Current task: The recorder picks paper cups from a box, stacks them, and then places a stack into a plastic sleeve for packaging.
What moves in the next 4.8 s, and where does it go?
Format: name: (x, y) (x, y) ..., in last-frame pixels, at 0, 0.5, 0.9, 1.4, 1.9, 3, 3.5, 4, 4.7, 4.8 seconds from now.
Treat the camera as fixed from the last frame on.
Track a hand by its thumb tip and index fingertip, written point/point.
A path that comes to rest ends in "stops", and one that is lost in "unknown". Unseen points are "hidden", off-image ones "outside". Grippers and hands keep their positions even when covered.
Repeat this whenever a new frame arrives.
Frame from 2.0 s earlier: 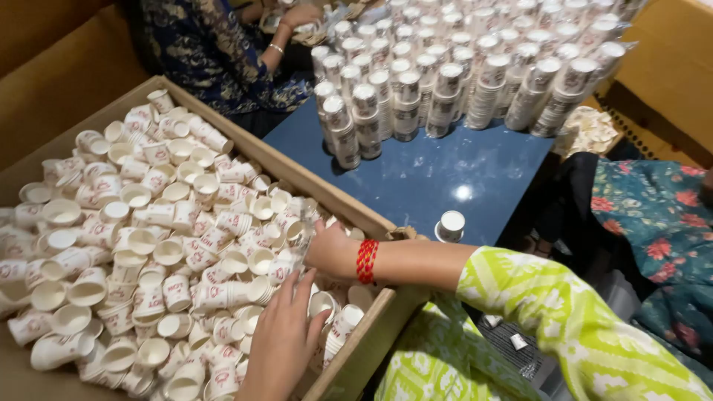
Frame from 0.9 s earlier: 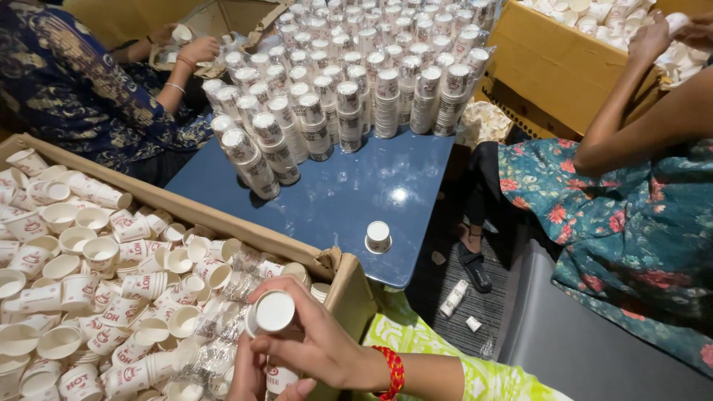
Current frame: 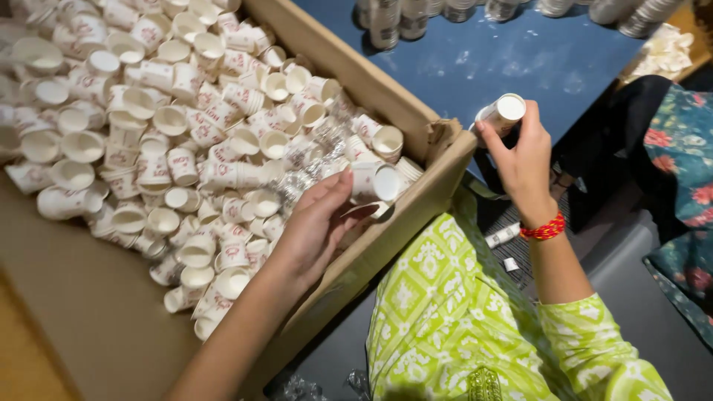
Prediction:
white paper cup: (505, 113) (476, 115) hidden hidden hidden hidden hidden hidden hidden hidden
few nested paper cups: (374, 182) (392, 197) (501, 139) (496, 134) (503, 137) (522, 135) hidden hidden hidden hidden
white paper cup: hidden hidden hidden hidden hidden (401, 234) (518, 115) hidden hidden hidden
white paper cup: hidden hidden hidden hidden hidden hidden (357, 191) (361, 200) (417, 239) (431, 232)
short stack of nested paper cups: hidden hidden hidden hidden hidden hidden (341, 256) (341, 263) (380, 300) (381, 304)
left hand: (345, 173)/(371, 178) (370, 178)/(385, 181) (348, 177)/(373, 173) (332, 248)/(344, 208) (334, 233)/(353, 214) unknown
right hand: (482, 124)/(507, 112) (385, 231)/(391, 189) (467, 143)/(506, 106) (471, 144)/(497, 129) (481, 164)/(529, 121) (398, 253)/(402, 226) (521, 123)/(531, 94) (485, 140)/(480, 107) (413, 270)/(395, 240) (432, 259)/(411, 234)

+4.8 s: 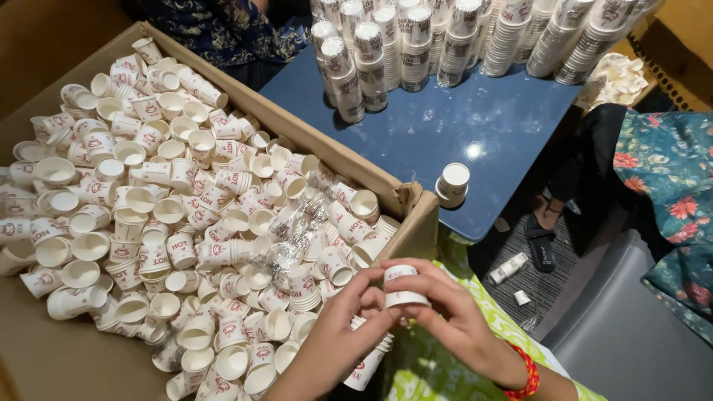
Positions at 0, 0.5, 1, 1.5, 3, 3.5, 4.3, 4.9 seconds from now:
white paper cup: (403, 286) (480, 161) (471, 172) (471, 172) hidden hidden hidden hidden
short stack of nested paper cups: (368, 362) (285, 281) (327, 261) (415, 249) (463, 167) (463, 167) hidden hidden
short stack of nested paper cups: hidden hidden hidden hidden hidden hidden (344, 279) (382, 260)
left hand: (390, 314)/(395, 279) (258, 251)/(285, 252) (296, 245)/(324, 239) (317, 247)/(349, 237) (326, 299)/(331, 277) (325, 297)/(328, 258) (371, 302)/(350, 246) (384, 295)/(360, 253)
right hand: (410, 311)/(387, 290) (459, 180)/(472, 152) (447, 204)/(468, 169) (390, 260)/(408, 233) (480, 200)/(545, 160) (486, 207)/(539, 167) (362, 307)/(344, 274) (402, 275)/(401, 261)

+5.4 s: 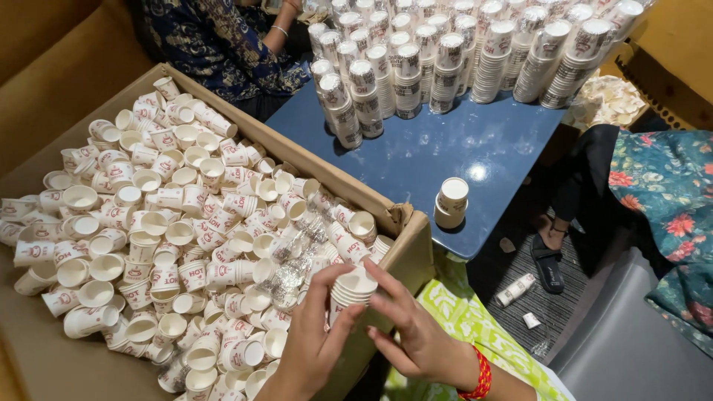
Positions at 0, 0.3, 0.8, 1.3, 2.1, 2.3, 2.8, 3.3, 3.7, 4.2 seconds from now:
short stack of nested paper cups: (353, 293) (382, 321) (472, 177) (455, 188) (467, 196) (467, 196) (467, 196) hidden hidden hidden
white paper cup: hidden hidden hidden hidden hidden hidden hidden (458, 187) (454, 194) (450, 201)
left hand: (362, 310)/(356, 274) (356, 299)/(371, 284) (333, 269)/(353, 272) (337, 271)/(354, 276) (330, 326)/(315, 277) (343, 326)/(327, 277) (316, 300)/(323, 272) (457, 194)/(461, 162) (462, 199)/(477, 187) (355, 248)/(346, 229)
right hand: (373, 336)/(366, 290) (371, 331)/(361, 314) (453, 186)/(468, 171) (439, 201)/(464, 178) (513, 264)/(505, 269) (521, 271)/(500, 279) (484, 287)/(483, 285) (486, 297)/(481, 287) (483, 297)/(476, 282) (481, 319)/(482, 306)

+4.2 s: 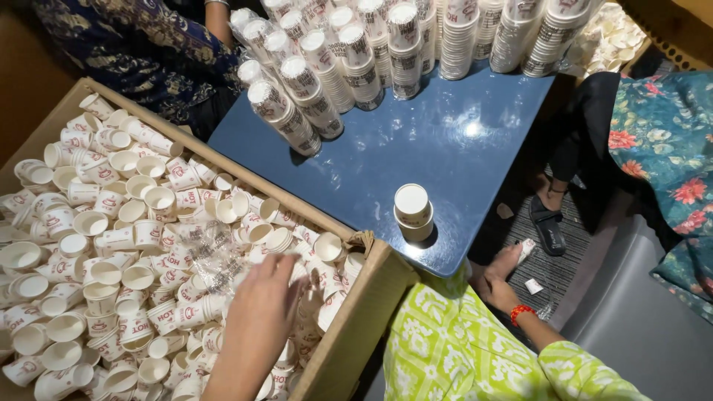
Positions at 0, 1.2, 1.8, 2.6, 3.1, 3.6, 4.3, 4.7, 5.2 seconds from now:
few nested paper cups: hidden hidden hidden hidden hidden hidden (277, 288) (341, 329) (381, 185)
left hand: (308, 277)/(296, 254) (326, 304)/(313, 298) (327, 303)/(309, 298) (327, 295)/(319, 293) (327, 295)/(318, 293) (325, 294)/(315, 298) (306, 293)/(262, 250) (343, 333)/(314, 278) (323, 299)/(288, 258)
right hand: (483, 290)/(483, 277) (498, 290)/(501, 287) (489, 294)/(481, 278) (490, 301)/(492, 289) (493, 300)/(489, 286) (492, 293)/(480, 273) (478, 230)/(476, 217) (346, 341)/(335, 300) (386, 195)/(383, 158)

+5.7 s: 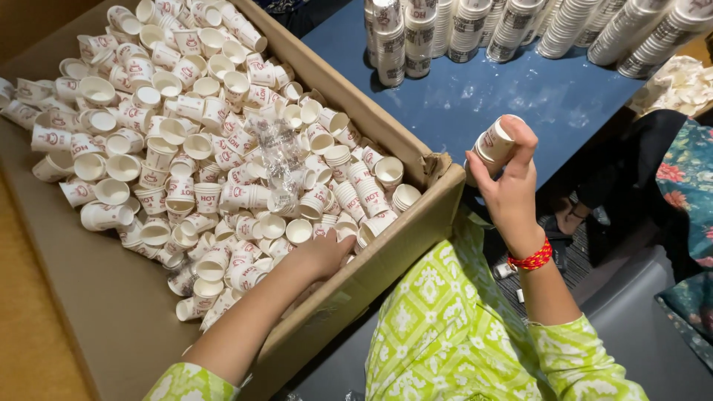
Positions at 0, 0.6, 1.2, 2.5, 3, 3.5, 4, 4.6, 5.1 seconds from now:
tall stack of paper cups: (483, 164) (483, 164) (483, 164) (483, 164) (506, 153) (516, 153) (500, 150) stops
white paper cup: hidden hidden (374, 192) (507, 137) (509, 141) hidden hidden hidden hidden
few nested paper cups: hidden hidden (339, 186) (406, 228) (443, 199) (519, 137) (503, 137) stops
left hand: (345, 258)/(350, 238) (335, 259)/(346, 232) (356, 203)/(349, 176) (430, 243)/(419, 202) (466, 217)/(459, 173) (538, 154)/(538, 112) (470, 136)/(447, 92) (386, 213)/(368, 173) (373, 170)/(356, 149)
right hand: (468, 156)/(509, 125) (511, 178)/(572, 155) (499, 222)/(514, 204) (484, 143)/(509, 110) (479, 156)/(532, 112) (492, 159)/(529, 119) (467, 169)/(514, 129) (465, 169)/(510, 133) (464, 168)/(505, 135)

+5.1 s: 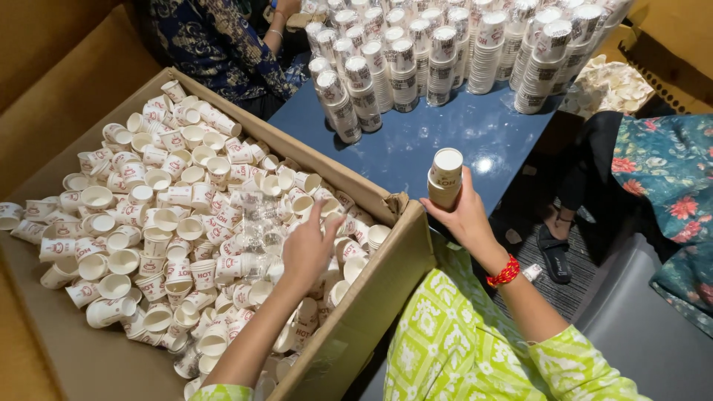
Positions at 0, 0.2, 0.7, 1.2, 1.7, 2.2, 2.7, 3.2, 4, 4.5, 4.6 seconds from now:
clear printed plastic sleeve: (262, 228) (262, 228) (262, 228) (262, 228) (262, 228) (248, 217) (274, 218) (290, 214) (491, 328) (534, 352) (539, 357)
tall stack of paper cups: (444, 180) (445, 182) (436, 187) (436, 187) (436, 187) (436, 187) (437, 190) (447, 175) (459, 180) stops
few nested paper cups: (330, 223) (330, 218) (409, 251) hidden hidden hidden hidden hidden hidden hidden hidden
white paper cup: hidden hidden hidden hidden hidden (391, 355) (442, 164) (449, 160) (461, 159) stops
left hand: (344, 217)/(328, 201) (316, 180)/(331, 188) (378, 220)/(394, 218) (310, 237)/(288, 234) (264, 252)/(254, 232) (252, 252)/(245, 244) (268, 248)/(259, 243) (228, 237)/(234, 237) (511, 390)/(505, 379) outside/(530, 390) (531, 396)/(525, 379)
right hand: (422, 201)/(450, 168) (430, 204)/(473, 158) (396, 291)/(423, 257) (369, 390)/(348, 356) (374, 375)/(364, 363) (399, 372)/(380, 342) (420, 176)/(431, 151) (424, 194)/(466, 151) (480, 298)/(463, 268) (504, 286)/(468, 257) (487, 299)/(470, 272)

